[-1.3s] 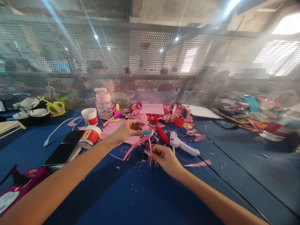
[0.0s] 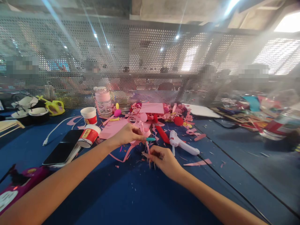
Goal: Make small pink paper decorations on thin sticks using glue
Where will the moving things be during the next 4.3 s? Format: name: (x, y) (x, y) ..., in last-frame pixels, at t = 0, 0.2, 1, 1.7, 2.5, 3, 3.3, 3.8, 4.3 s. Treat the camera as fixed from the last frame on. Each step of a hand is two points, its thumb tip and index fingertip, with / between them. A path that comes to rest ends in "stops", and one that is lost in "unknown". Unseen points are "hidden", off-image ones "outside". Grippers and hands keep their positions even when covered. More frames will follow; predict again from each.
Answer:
thin stick wrapped with pink paper strip: (147, 144) (147, 144) (147, 144) (147, 143) (148, 141) (153, 137) (154, 136) (155, 137) (152, 135)
left hand: (148, 140)/(144, 141) (146, 140)/(143, 140) (147, 139)/(140, 141) (149, 138)/(141, 140) (148, 137)/(142, 140) (148, 137)/(146, 130) (144, 133)/(145, 127) (146, 134)/(150, 127) (150, 136)/(152, 127)
right hand: (145, 153)/(150, 161) (145, 154)/(150, 161) (145, 153)/(151, 160) (146, 152)/(151, 159) (147, 150)/(153, 158) (150, 148)/(153, 153) (149, 147)/(154, 152) (149, 148)/(152, 153) (147, 147)/(148, 152)

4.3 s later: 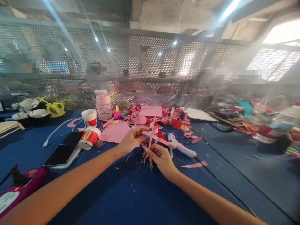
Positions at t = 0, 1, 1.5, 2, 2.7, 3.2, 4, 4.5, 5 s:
thin stick wrapped with pink paper strip: (151, 137) (143, 142) (143, 142) (142, 142) (145, 140) (152, 134) (148, 135) (144, 132) (143, 137)
left hand: (149, 138)/(151, 129) (143, 128)/(141, 122) (144, 128)/(144, 121) (143, 127)/(145, 122) (143, 125)/(140, 118) (151, 139)/(146, 130) (153, 142)/(153, 138) (149, 137)/(146, 135) (147, 147)/(142, 136)
right hand: (146, 149)/(147, 153) (140, 150)/(144, 155) (140, 151)/(143, 155) (140, 151)/(143, 156) (142, 150)/(145, 154) (148, 145)/(148, 149) (144, 148)/(145, 151) (159, 136)/(156, 136) (154, 140)/(154, 141)

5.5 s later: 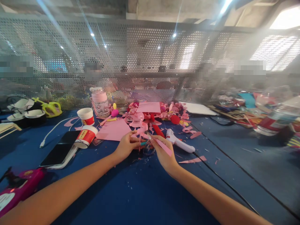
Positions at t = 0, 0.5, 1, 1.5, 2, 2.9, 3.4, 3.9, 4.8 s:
thin stick wrapped with pink paper strip: (140, 135) (142, 136) (141, 134) (142, 133) (147, 136) (143, 131) stops
white hot glue gun: (176, 141) (176, 141) (176, 141) (176, 141) (176, 141) (176, 141) (176, 141) (171, 138) (170, 130)
left hand: (144, 142)/(139, 133) (146, 144)/(142, 137) (146, 143)/(144, 134) (147, 145)/(144, 138) (148, 149)/(148, 134) (147, 144)/(145, 134) (145, 139)/(137, 126) (143, 136)/(138, 125) (145, 140)/(140, 127)
right hand: (151, 138)/(148, 138) (149, 138)/(143, 137) (151, 145)/(144, 135) (143, 142)/(143, 138) (143, 141)/(145, 142) (153, 134)/(147, 137) (169, 131)/(167, 124) (174, 142)/(181, 136) (166, 132)/(168, 129)

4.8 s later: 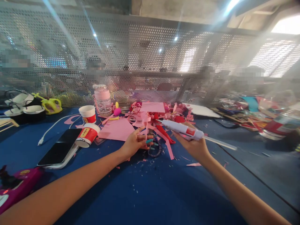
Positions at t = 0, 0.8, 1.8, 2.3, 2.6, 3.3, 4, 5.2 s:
white hot glue gun: (184, 130) (188, 123) (171, 138) (170, 139) (172, 138) stops
left hand: (152, 140)/(145, 127) (150, 139)/(147, 130) (151, 140)/(148, 130) (151, 139)/(147, 130) (151, 140)/(148, 130) stops
right hand: (173, 133)/(175, 130) (176, 128)/(178, 133) (169, 141)/(169, 142) (169, 143)/(170, 145) (170, 141)/(172, 144) (170, 142)/(175, 146) (171, 141)/(176, 145) (171, 141)/(175, 144)

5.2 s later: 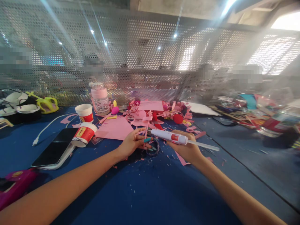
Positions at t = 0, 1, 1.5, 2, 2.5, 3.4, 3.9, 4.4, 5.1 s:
white hot glue gun: (170, 136) (177, 135) (186, 140) stops
left hand: (150, 140)/(147, 130) (149, 140)/(141, 123) (150, 142)/(146, 126) (150, 143)/(146, 127) (152, 147)/(149, 131) (152, 146)/(147, 130) (152, 147)/(149, 131) (152, 147)/(149, 130) (151, 147)/(146, 128)
right hand: (169, 139)/(173, 142) (185, 138)/(180, 132) (158, 142)/(155, 130) (158, 137)/(158, 138) (156, 142)/(153, 137) (157, 140)/(155, 127) (159, 140)/(156, 125) (157, 140)/(156, 126) (158, 136)/(154, 127)

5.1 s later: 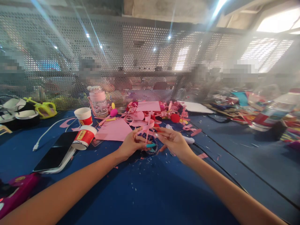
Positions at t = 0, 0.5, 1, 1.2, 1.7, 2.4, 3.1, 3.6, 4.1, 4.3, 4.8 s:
thin stick wrapped with pink paper strip: (148, 129) (147, 129) (147, 129) (147, 129) (147, 129) (147, 129) (148, 130) (149, 131) (144, 126) (146, 127) (156, 131)
left hand: (150, 146)/(145, 128) (151, 145)/(146, 129) (151, 143)/(145, 129) (150, 143)/(145, 129) (150, 144)/(144, 127) (151, 145)/(145, 128) (151, 145)/(145, 128) (151, 147)/(145, 128) (149, 138)/(139, 120) (152, 139)/(140, 120) (154, 151)/(148, 128)
right hand: (156, 135)/(152, 127) (154, 138)/(150, 129) (154, 138)/(150, 129) (154, 138)/(150, 129) (154, 139)/(151, 128) (154, 139)/(150, 129) (154, 141)/(151, 128) (153, 142)/(151, 129) (167, 133)/(171, 125) (154, 141)/(152, 137) (153, 136)/(149, 136)

